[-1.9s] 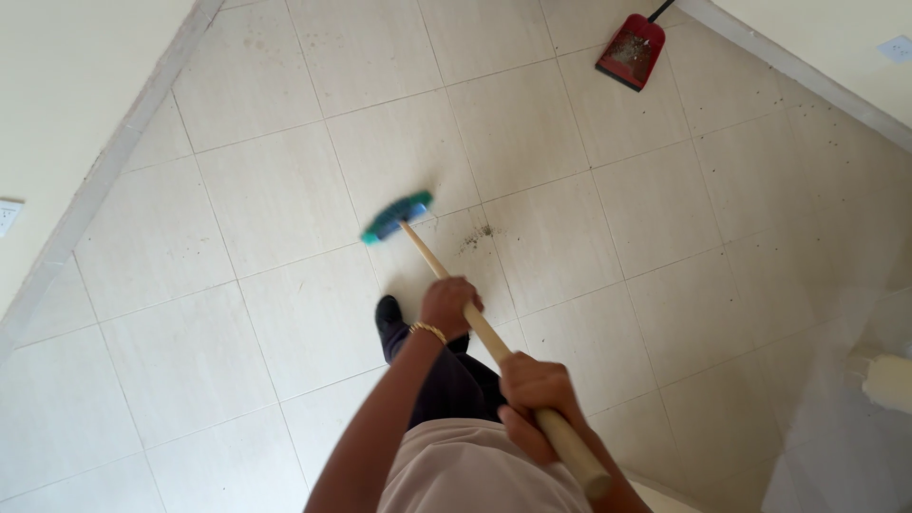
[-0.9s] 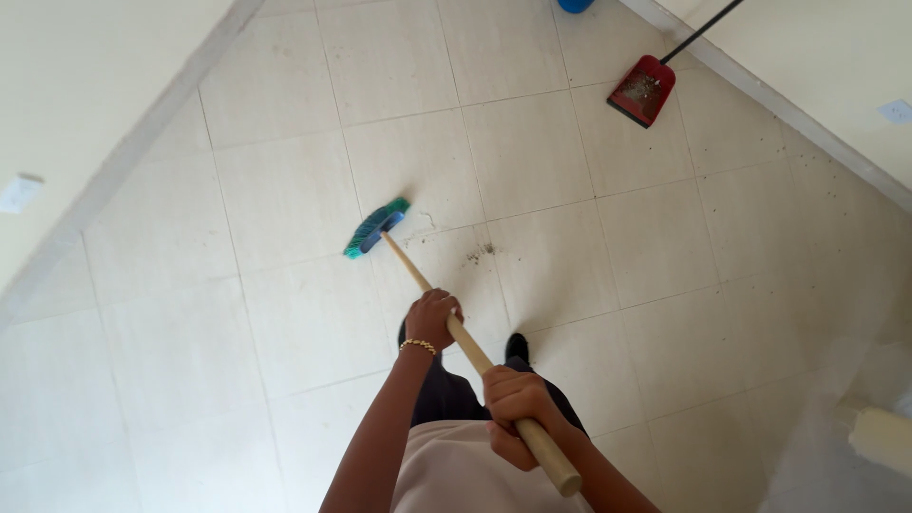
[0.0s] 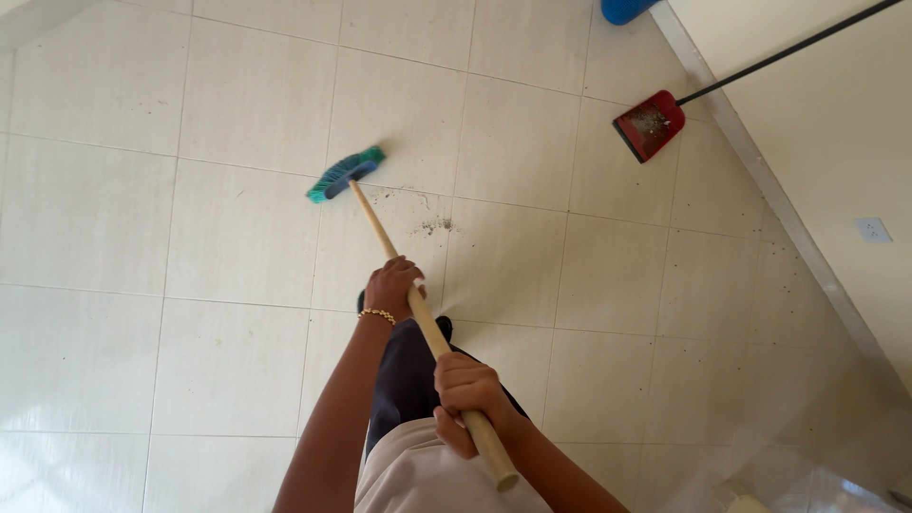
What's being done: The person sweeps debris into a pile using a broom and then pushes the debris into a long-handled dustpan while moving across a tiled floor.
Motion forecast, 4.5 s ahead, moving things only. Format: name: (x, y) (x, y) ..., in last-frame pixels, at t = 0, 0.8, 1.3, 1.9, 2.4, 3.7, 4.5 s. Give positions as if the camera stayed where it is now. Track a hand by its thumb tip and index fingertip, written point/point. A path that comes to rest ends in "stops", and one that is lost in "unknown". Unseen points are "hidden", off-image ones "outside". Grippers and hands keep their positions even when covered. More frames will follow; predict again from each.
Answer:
wooden-handled broom with blue-green bristles: (388, 248) (259, 263) (227, 275) (88, 216) (86, 137) outside outside
left hand: (420, 289)/(420, 281) (355, 298)/(349, 294) (340, 273)/(330, 282) (232, 227)/(224, 231) (248, 168)/(239, 170) (9, 150)/(5, 166) outside
right hand: (447, 411)/(472, 412) (341, 442)/(378, 438) (248, 384)/(275, 378) (132, 327)/(152, 319) (67, 168)/(60, 138) outside outside

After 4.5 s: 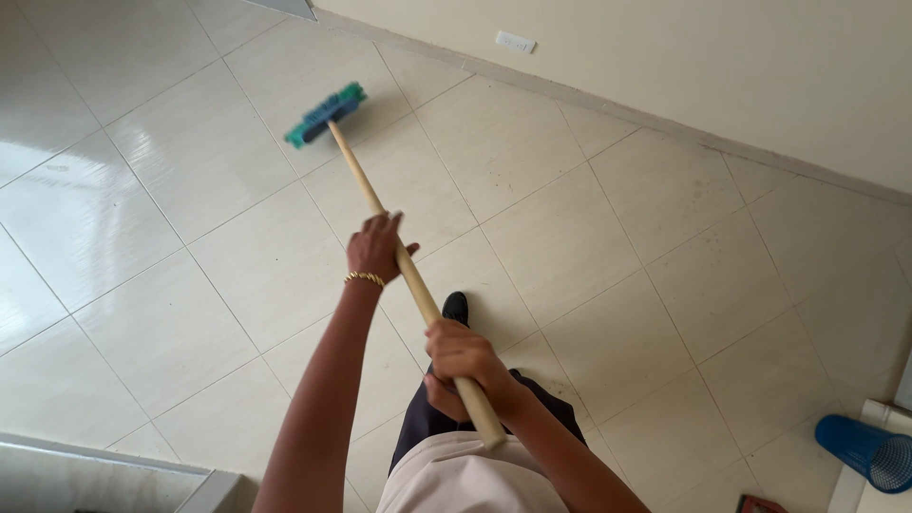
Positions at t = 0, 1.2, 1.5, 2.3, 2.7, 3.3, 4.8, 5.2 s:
wooden-handled broom with blue-green bristles: (375, 204) (530, 277) (541, 316) (610, 497) (567, 486) outside outside outside
left hand: (419, 250)/(401, 225) (543, 330)/(529, 307) (524, 348)/(534, 325) (613, 508)/(606, 508) (556, 482)/(550, 465) outside outside outside
right hand: (430, 382)/(456, 386) (583, 483)/(595, 493) (575, 501)/(600, 512) outside outside outside outside outside

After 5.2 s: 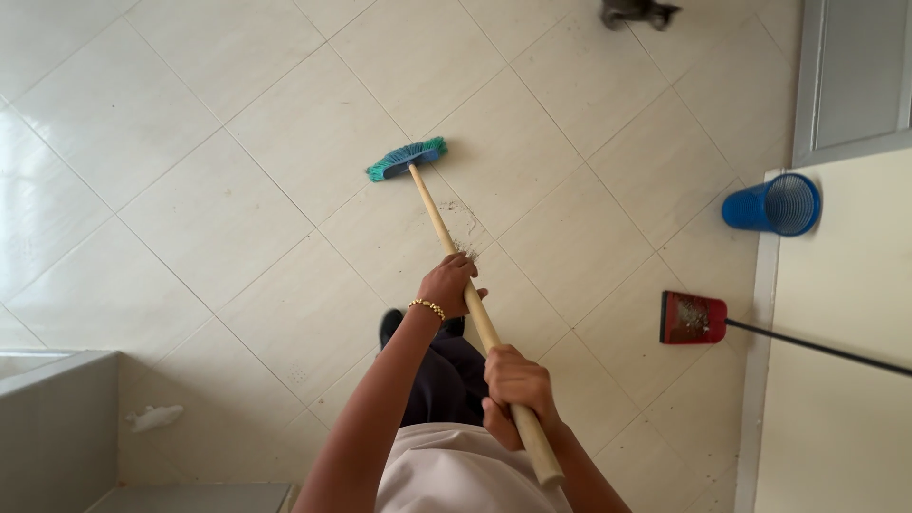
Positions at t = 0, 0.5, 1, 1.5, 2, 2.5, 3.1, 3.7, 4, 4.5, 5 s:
wooden-handled broom with blue-green bristles: (447, 242) (461, 324) (469, 390) (436, 347) (446, 326) (528, 339) (344, 337) (418, 383) (374, 417) outside outside
left hand: (483, 295)/(472, 283) (487, 381)/(486, 367) (492, 450)/(498, 435) (486, 398)/(481, 391) (482, 347)/(481, 342) (583, 367)/(574, 364) (392, 349)/(377, 326) (503, 383)/(491, 387) (471, 399)/(461, 407) (378, 475)/(377, 484) (420, 440)/(421, 454)
right hand: (488, 403)/(515, 412) outside outside outside outside/(597, 510) outside (443, 468)/(463, 463) outside outside outside outside

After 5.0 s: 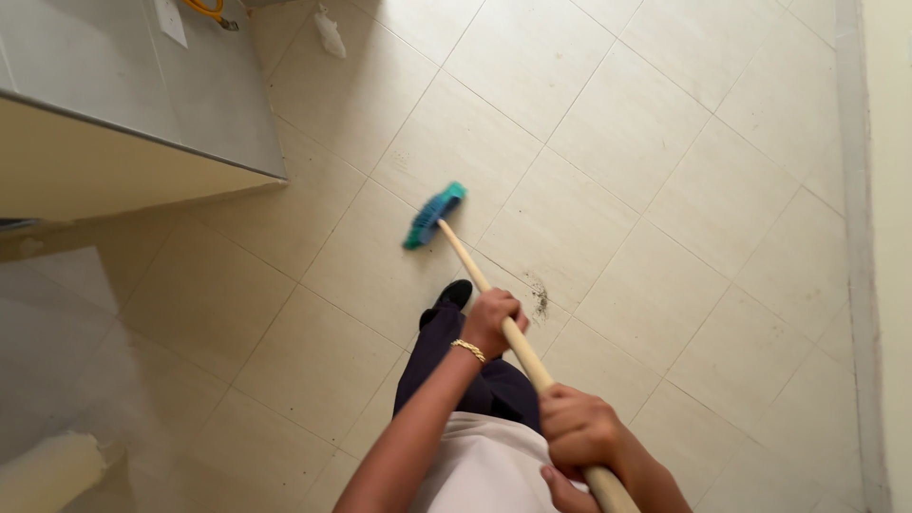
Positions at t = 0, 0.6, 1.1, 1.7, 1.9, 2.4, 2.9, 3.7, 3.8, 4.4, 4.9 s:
wooden-handled broom with blue-green bristles: (479, 278) (484, 300) (547, 349) (586, 419) (582, 440) (531, 407) (587, 414) (642, 495) outside outside (577, 476)
left hand: (523, 316)/(511, 321) (523, 337)/(513, 338) (559, 382)/(563, 374) (579, 463)/(582, 454) (566, 482)/(569, 474) (531, 424)/(520, 423) (577, 426)/(571, 428) outside/(602, 511) outside outside (537, 458)/(540, 460)
right hand: (555, 470)/(590, 465) outside/(615, 508) outside outside outside outside outside outside outside outside outside

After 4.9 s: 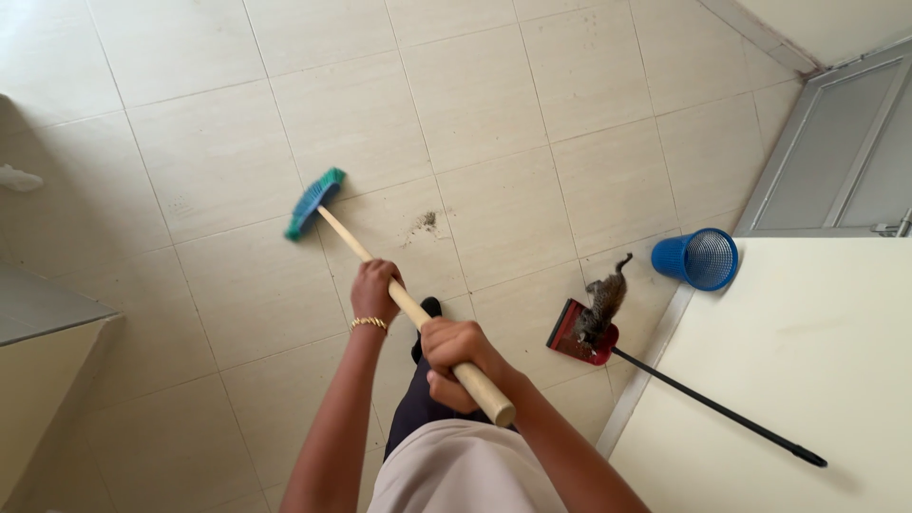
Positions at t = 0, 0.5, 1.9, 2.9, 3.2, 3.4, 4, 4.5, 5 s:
wooden-handled broom with blue-green bristles: (362, 254) (472, 302) (556, 405) (442, 421) (377, 423) (412, 442) (361, 425) (404, 434) (408, 454)
left hand: (398, 282)/(397, 280) (493, 339)/(497, 335) (541, 420)/(546, 415) (462, 431)/(460, 427) (412, 427)/(407, 426) (455, 448)/(451, 444) (414, 430)/(408, 426) (450, 445)/(447, 435) (465, 465)/(453, 459)
right hand: (437, 380)/(462, 371) (561, 483)/(581, 480) outside outside outside outside outside outside outside

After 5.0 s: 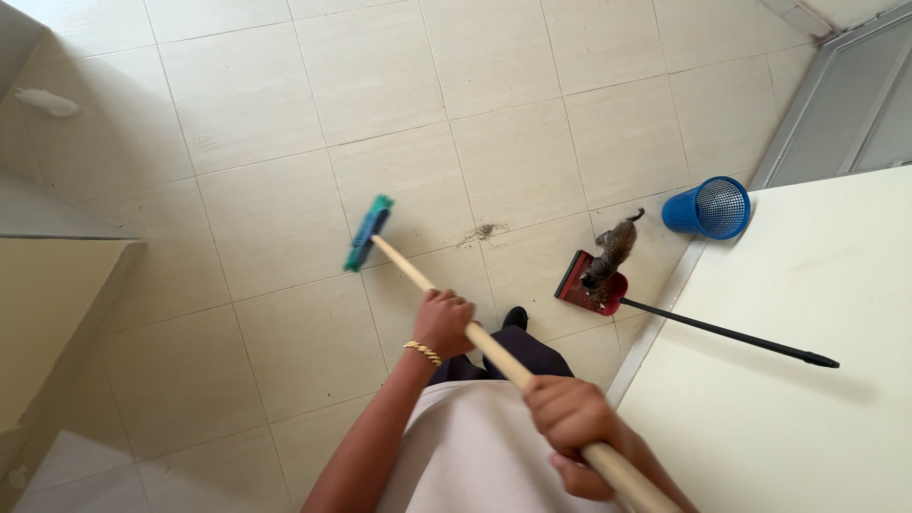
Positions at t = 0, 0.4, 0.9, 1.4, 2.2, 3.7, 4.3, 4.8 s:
wooden-handled broom with blue-green bristles: (423, 282) (441, 279) (571, 269) (622, 306) (560, 284) (555, 323) (591, 272) (592, 262)
left hand: (476, 332)/(464, 325) (471, 313)/(467, 312) (595, 310)/(592, 307) (624, 361)/(621, 355) (532, 334)/(542, 324) (556, 340)/(560, 337) (583, 276)/(593, 282) (577, 268)/(590, 271)
right hand: (565, 464)/(588, 445) (565, 414)/(585, 402) (738, 413)/(756, 407) (748, 484)/(774, 483) (585, 436)/(604, 456) (734, 420)/(728, 414) (763, 360)/(753, 371) (765, 346)/(766, 355)

